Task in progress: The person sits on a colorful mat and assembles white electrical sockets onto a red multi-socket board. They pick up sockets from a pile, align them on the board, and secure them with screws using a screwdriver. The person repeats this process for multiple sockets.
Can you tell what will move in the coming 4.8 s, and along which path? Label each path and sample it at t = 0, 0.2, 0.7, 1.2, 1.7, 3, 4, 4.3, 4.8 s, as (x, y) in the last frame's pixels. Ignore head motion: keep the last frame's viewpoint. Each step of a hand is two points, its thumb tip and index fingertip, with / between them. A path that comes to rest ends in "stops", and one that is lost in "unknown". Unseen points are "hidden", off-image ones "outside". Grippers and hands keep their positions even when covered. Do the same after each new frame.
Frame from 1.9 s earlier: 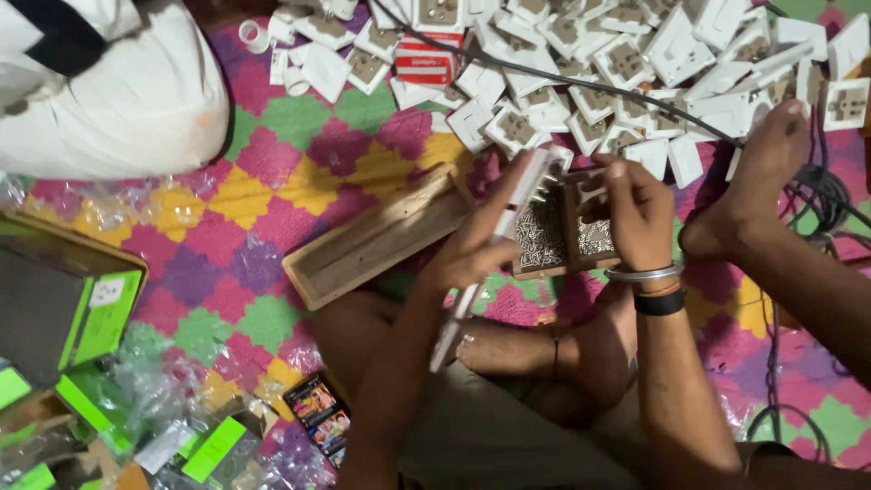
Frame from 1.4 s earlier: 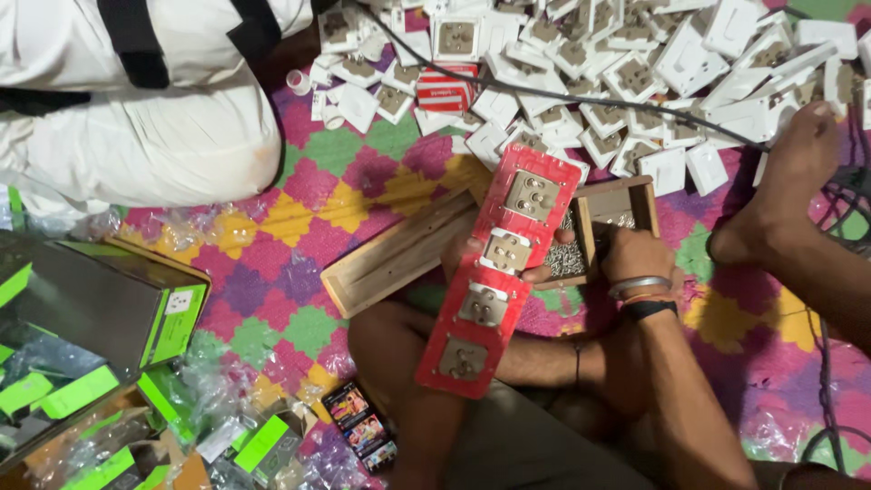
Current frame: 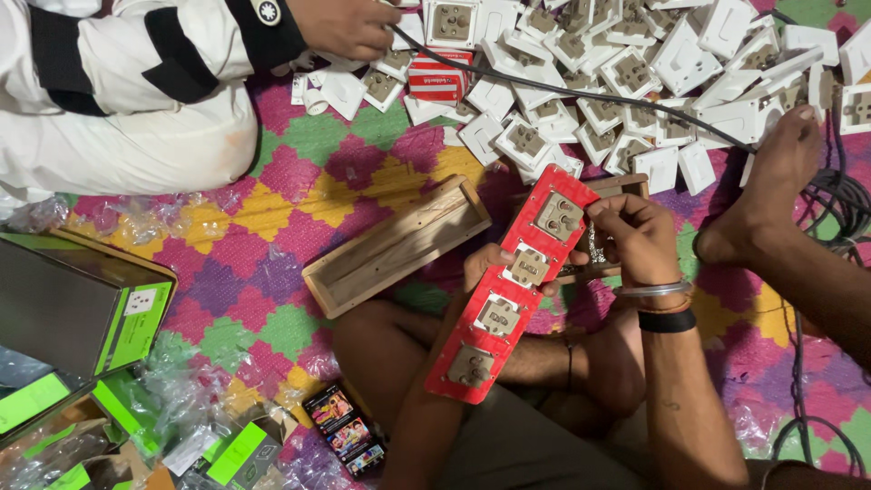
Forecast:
red multi-socket board: (512, 286) (512, 287) (508, 283) (506, 286) (506, 277) (504, 249) (515, 270) (516, 266) (497, 272)
left hand: (507, 257)/(566, 234) (502, 252)/(567, 233) (496, 248)/(562, 235) (495, 256)/(567, 240) (489, 232)/(557, 207) (602, 236)/(651, 236) (596, 239)/(647, 236) (576, 228)/(627, 222) (517, 220)/(571, 205)
right hand: (598, 210)/(594, 214) (593, 208)/(598, 208) (586, 206)/(589, 199) (582, 211)/(588, 202) (586, 225)/(585, 195) (685, 79)/(725, 46) (659, 96)/(677, 46) (655, 94)/(686, 70) (724, 95)/(760, 65)

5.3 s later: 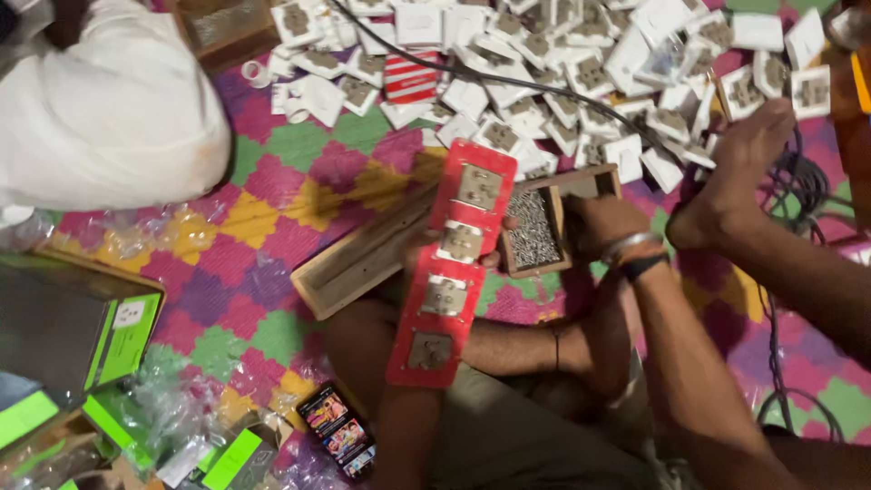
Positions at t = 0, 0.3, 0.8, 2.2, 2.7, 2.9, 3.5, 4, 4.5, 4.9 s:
red multi-socket board: (452, 265) (456, 270) (470, 276) (490, 295) (490, 300) stops
left hand: (451, 243)/(502, 213) (444, 250)/(498, 220) (463, 247)/(516, 223) (505, 269)/(541, 224) (507, 270)/(546, 222) (506, 273)/(541, 215) (504, 271)/(543, 219) (510, 268)/(547, 236) (498, 269)/(547, 249) (495, 265)/(552, 235)
right hand: (577, 217)/(570, 197) (570, 239)/(563, 227) (580, 217)/(584, 212) (555, 201)/(555, 198) (563, 188)/(573, 184) (560, 195)/(575, 185) (566, 197)/(572, 187) (562, 203)/(570, 194) (581, 197)/(574, 203) (576, 189)/(571, 198)

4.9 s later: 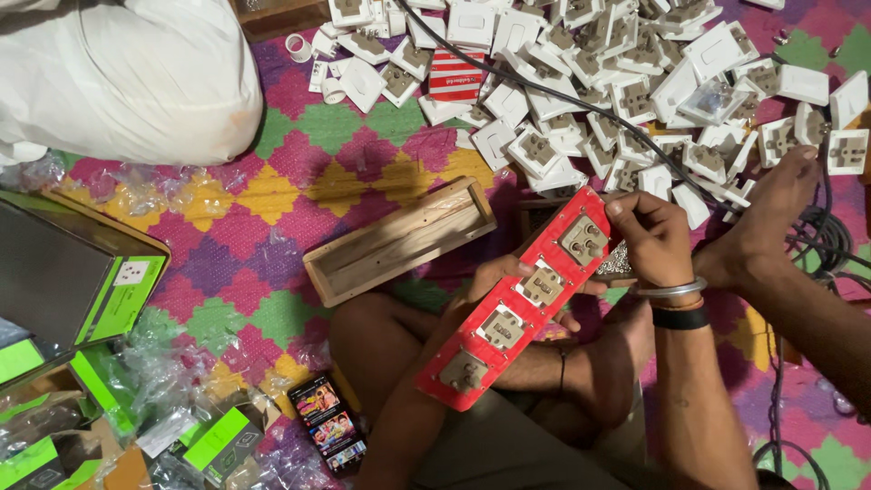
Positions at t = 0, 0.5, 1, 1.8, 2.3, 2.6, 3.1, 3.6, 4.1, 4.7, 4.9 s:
red multi-socket board: (519, 302) (535, 285) (537, 273) (526, 266) (526, 266) (529, 268) (534, 263) (528, 265) (523, 254) (503, 247) (511, 255)
left hand: (525, 266)/(585, 244) (514, 275)/(569, 240) (506, 263)/(564, 248) (503, 258)/(547, 227) (506, 252)/(563, 234) (504, 256)/(544, 218) (505, 252)/(550, 245) (503, 255)/(547, 242) (493, 238)/(539, 215) (481, 235)/(530, 220) (494, 238)/(539, 225)
right hand: (612, 203)/(605, 212) (632, 187)/(629, 201) (657, 181)/(652, 191) (600, 250)/(599, 243) (596, 237)/(589, 237) (594, 237)/(587, 237) (593, 234)/(592, 240) (581, 230)/(591, 242) (592, 247)/(604, 210) (596, 262)/(600, 243) (591, 262)/(593, 251)

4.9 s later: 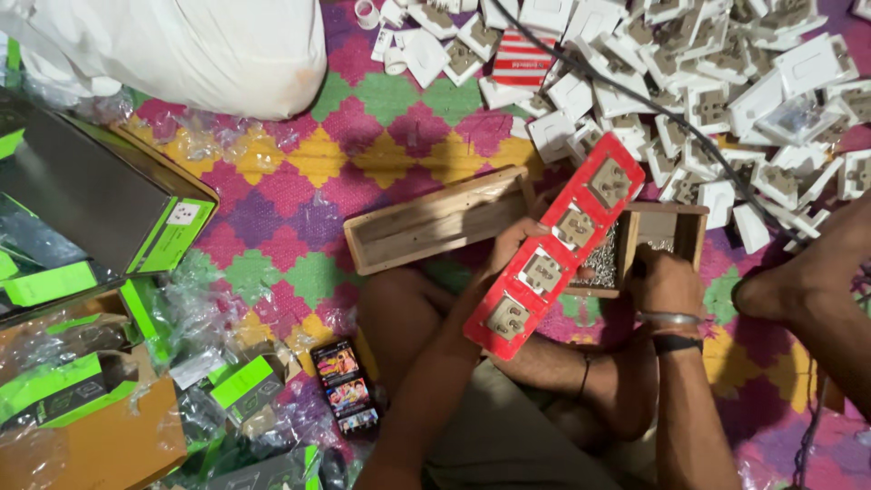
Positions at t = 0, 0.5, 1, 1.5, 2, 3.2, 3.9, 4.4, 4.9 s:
red multi-socket board: (555, 248) (562, 253) (565, 258) (569, 259) (575, 261) (570, 257) (564, 257) stops
left hand: (541, 228)/(589, 222) (551, 236)/(581, 200) (555, 240)/(585, 198) (562, 241)/(593, 204) (568, 246)/(596, 207) (554, 231)/(605, 214) (548, 231)/(602, 227) (546, 231)/(593, 233) (544, 234)/(602, 232)
right hand: (634, 268)/(638, 257) (645, 261)/(653, 256) (654, 256)/(658, 258) (647, 247)/(647, 244) (642, 238)/(635, 237) (637, 252)/(637, 239) (627, 256)/(629, 229) (624, 259)/(626, 233) (645, 255)/(640, 246)

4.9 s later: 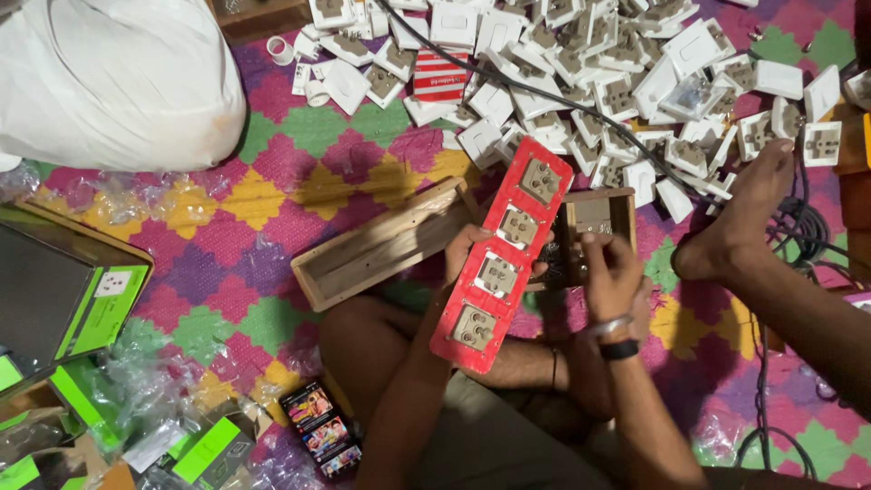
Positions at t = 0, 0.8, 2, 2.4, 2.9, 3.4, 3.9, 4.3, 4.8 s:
red multi-socket board: (504, 253) (521, 271) (519, 274) (518, 275) (517, 270) (523, 278) (528, 282) (534, 288) (513, 242)
left hand: (485, 238)/(539, 228) (523, 257)/(540, 209) (529, 250)/(551, 203) (531, 255)/(553, 206) (525, 259)/(542, 215) (531, 262)/(550, 215) (538, 269)/(558, 219) (544, 269)/(563, 219) (502, 225)/(523, 192)
right hand: (583, 242)/(578, 234) (594, 232)/(598, 223) (564, 214)/(570, 200) (569, 212)/(576, 200) (569, 220)/(573, 212) (569, 225)/(577, 215) (585, 215)/(599, 212) (591, 216)/(609, 208) (582, 216)/(590, 241)

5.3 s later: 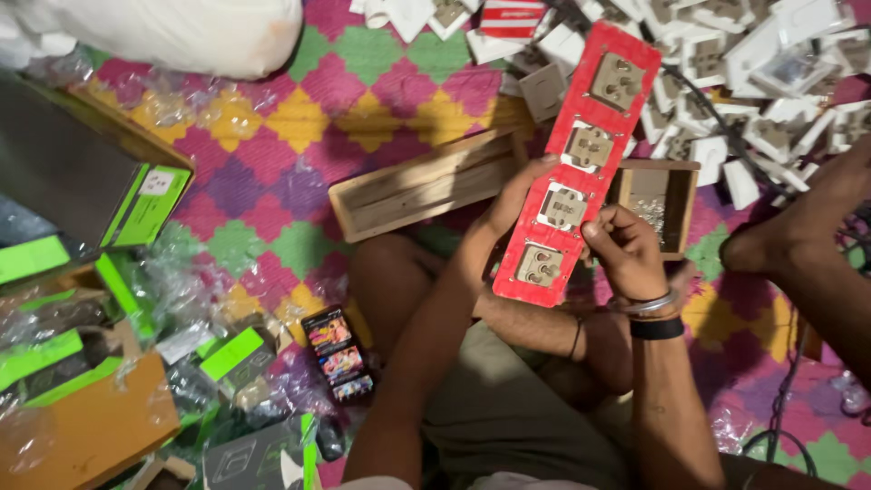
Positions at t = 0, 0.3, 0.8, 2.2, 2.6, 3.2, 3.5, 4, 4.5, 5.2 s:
red multi-socket board: (577, 169) (588, 157) (611, 132) (644, 137) (653, 136) (663, 145) (673, 166) (661, 177) (657, 176) (647, 181)
left hand: (547, 159)/(582, 171) (559, 199)/(589, 180) (571, 239)/(597, 180) (586, 190)/(550, 136) (582, 195)/(558, 137) (576, 206)/(567, 138) (577, 221)/(598, 155) (581, 220)/(587, 150) (579, 224)/(562, 145) (558, 190)/(549, 168)
right hand: (591, 227)/(589, 230) (621, 202)/(620, 203) (628, 181)/(619, 178) (569, 233)/(575, 225) (591, 221)/(592, 221) (613, 196)/(612, 185) (618, 182)/(622, 175) (624, 192)/(630, 199) (586, 234)/(591, 232) (596, 190)/(598, 181)

